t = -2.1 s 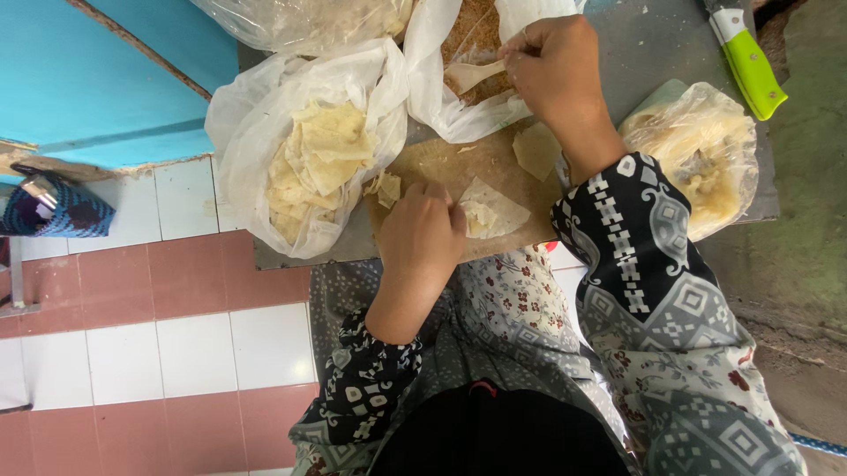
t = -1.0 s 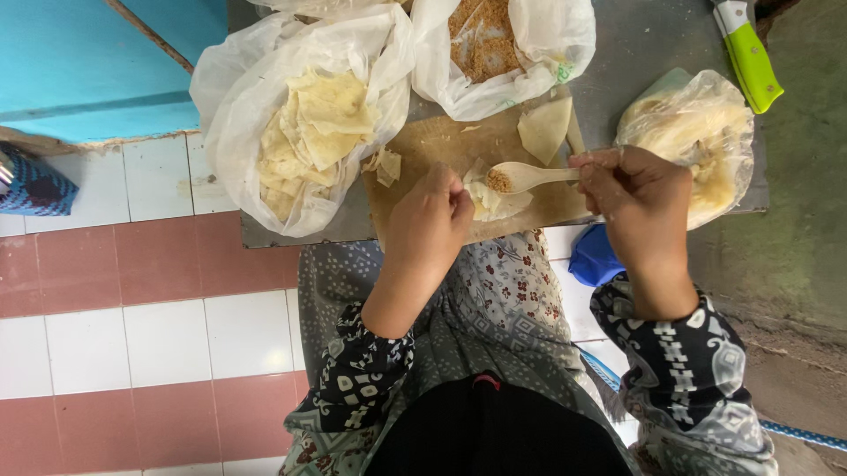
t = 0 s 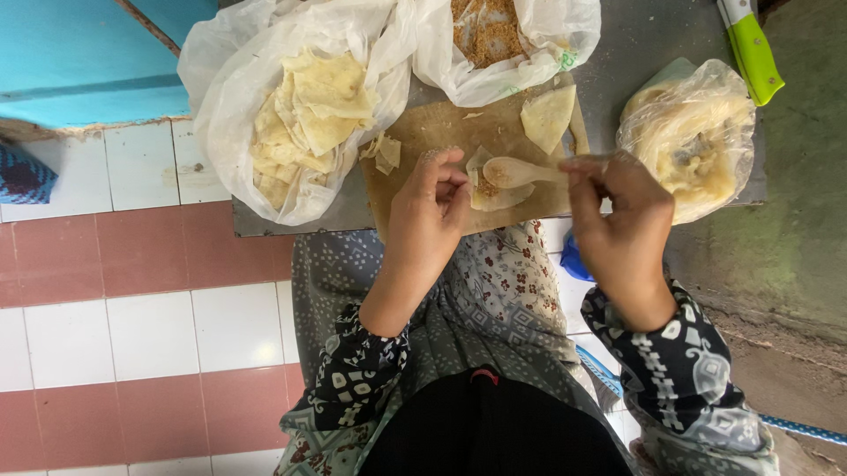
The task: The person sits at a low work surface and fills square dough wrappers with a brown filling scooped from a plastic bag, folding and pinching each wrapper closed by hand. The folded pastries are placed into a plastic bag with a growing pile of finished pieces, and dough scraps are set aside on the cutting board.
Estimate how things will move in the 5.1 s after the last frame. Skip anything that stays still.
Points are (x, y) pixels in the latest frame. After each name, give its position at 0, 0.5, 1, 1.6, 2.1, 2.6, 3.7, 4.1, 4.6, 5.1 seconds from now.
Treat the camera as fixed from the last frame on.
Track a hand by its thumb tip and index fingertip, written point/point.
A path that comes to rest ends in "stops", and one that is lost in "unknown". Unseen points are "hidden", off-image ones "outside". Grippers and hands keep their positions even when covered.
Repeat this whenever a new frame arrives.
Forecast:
small cream plastic spoon: (521, 173) (480, 32) stops
thin pale dough wrapper: (496, 189) (496, 183) (492, 184) (485, 181) (484, 186) (484, 179) (482, 183) (485, 176) stops
left hand: (466, 186)/(458, 155) (477, 192)/(467, 173) (477, 199)/(475, 188) (477, 203)/(480, 184) (471, 206)/(473, 189) (473, 201)/(469, 184) (475, 222)/(476, 201) (479, 199)/(472, 194) (473, 193)/(470, 188) (474, 203)/(468, 190)
right hand: (584, 178)/(576, 176) (543, 80)/(531, 22) (517, 189)/(527, 181) (502, 203)/(500, 183) (510, 210)/(500, 190) (487, 201)/(503, 171) (497, 208)/(519, 185) (498, 208)/(513, 181) (494, 192)/(516, 159) (491, 210)/(492, 182)

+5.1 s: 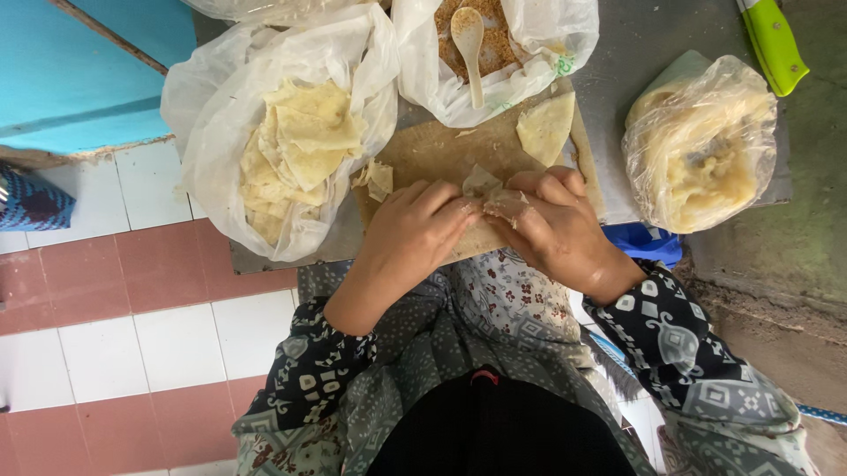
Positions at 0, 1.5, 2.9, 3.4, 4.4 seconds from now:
left hand: (476, 218)/(468, 205) (470, 214)/(470, 196) (469, 209)/(469, 195) (472, 200)/(460, 187) (469, 192)/(469, 155)
right hand: (494, 223)/(493, 197) (499, 200)/(488, 169) (494, 199)/(494, 165) (487, 208)/(488, 170) (485, 195)/(490, 137)

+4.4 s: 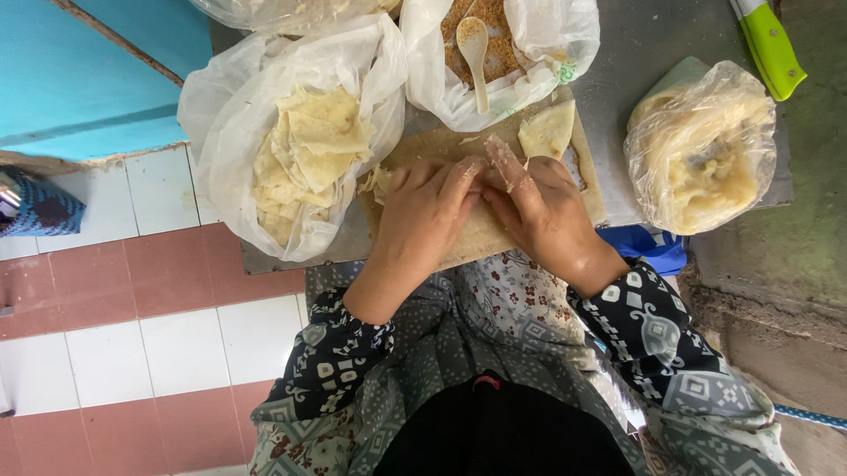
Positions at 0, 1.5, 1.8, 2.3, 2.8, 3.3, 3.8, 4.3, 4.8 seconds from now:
triangular dough wrapper: hidden hidden hidden (368, 93) (451, 185) (455, 188) (469, 235) (477, 269) (492, 307)
pale yellow dough wrapper: hidden hidden hidden (298, 130) (291, 150) stops
left hand: (475, 195)/(475, 158) (292, 173)/(268, 148) (291, 170)/(277, 152) (279, 131)/(267, 107) (430, 172)/(419, 123) (447, 217)/(446, 199) (459, 253)/(469, 239) (469, 282)/(466, 269) (486, 316)/(483, 308)

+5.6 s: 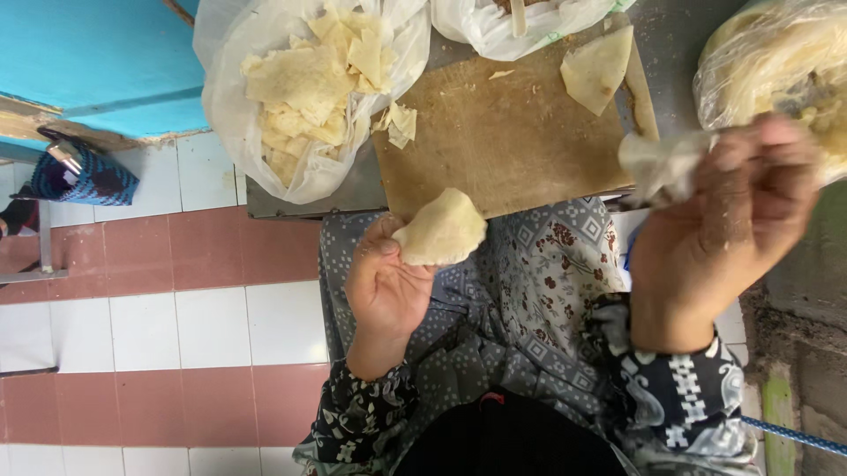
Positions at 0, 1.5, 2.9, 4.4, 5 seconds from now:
small cream plastic spoon: (517, 13) (517, 13) (517, 13) outside outside
triangular dough wrapper: (442, 230) (502, 178) (507, 170) (505, 164) (505, 164)
torn translucent dough sheet: (662, 164) (593, 85) stops
left hand: (390, 241)/(406, 236) (472, 183)/(454, 152) (492, 177)/(469, 155) (478, 176)/(465, 166) (475, 182)/(461, 163)
right hand: (696, 142)/(711, 134) (788, 180)/(786, 143) (633, 154)/(585, 142) outside outside

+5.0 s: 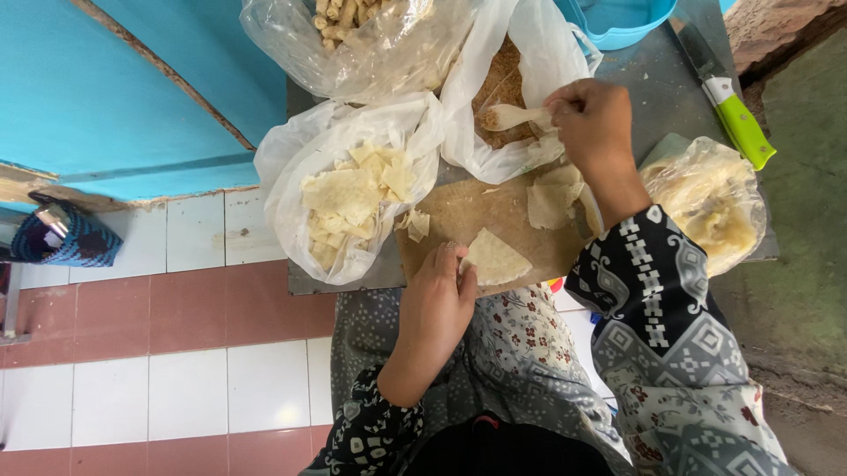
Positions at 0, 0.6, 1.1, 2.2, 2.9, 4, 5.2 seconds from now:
small cream plastic spoon: (512, 116) (527, 250) (508, 278) (512, 99) stops
left hand: (471, 268)/(460, 253) (473, 275)/(465, 252) (479, 277)/(467, 248) (483, 276)/(478, 267) (480, 286)/(483, 269) (482, 278)/(478, 265) (490, 276)/(487, 260)
right hand: (546, 100)/(539, 102) (581, 239)/(573, 234) (537, 335)/(519, 301) (522, 262)/(519, 245) (529, 302)/(507, 273) (503, 281)/(498, 265) (500, 277)/(506, 247)

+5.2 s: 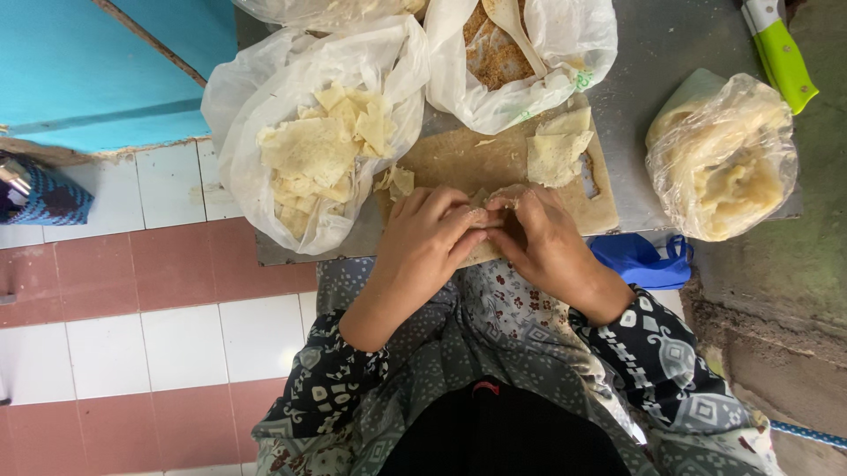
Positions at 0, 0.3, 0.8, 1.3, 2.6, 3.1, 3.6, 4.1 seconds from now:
pale yellow dough wrapper: (308, 148) (308, 148) (308, 148) (308, 148) (308, 148) (301, 138) (421, 168) (490, 230)
left hand: (482, 235)/(479, 217) (477, 230)/(475, 216) (474, 229)/(472, 203) (477, 220)/(477, 174) (320, 203)/(266, 166) (319, 182)/(272, 148) (377, 178)/(353, 123) (478, 238)/(463, 231)
right hand: (493, 235)/(500, 203) (493, 232)/(500, 199) (490, 228)/(495, 205) (488, 228)/(497, 199) (444, 81)/(431, 8) (305, 136)/(256, 44) (422, 151)/(384, 70) (512, 227)/(503, 170)

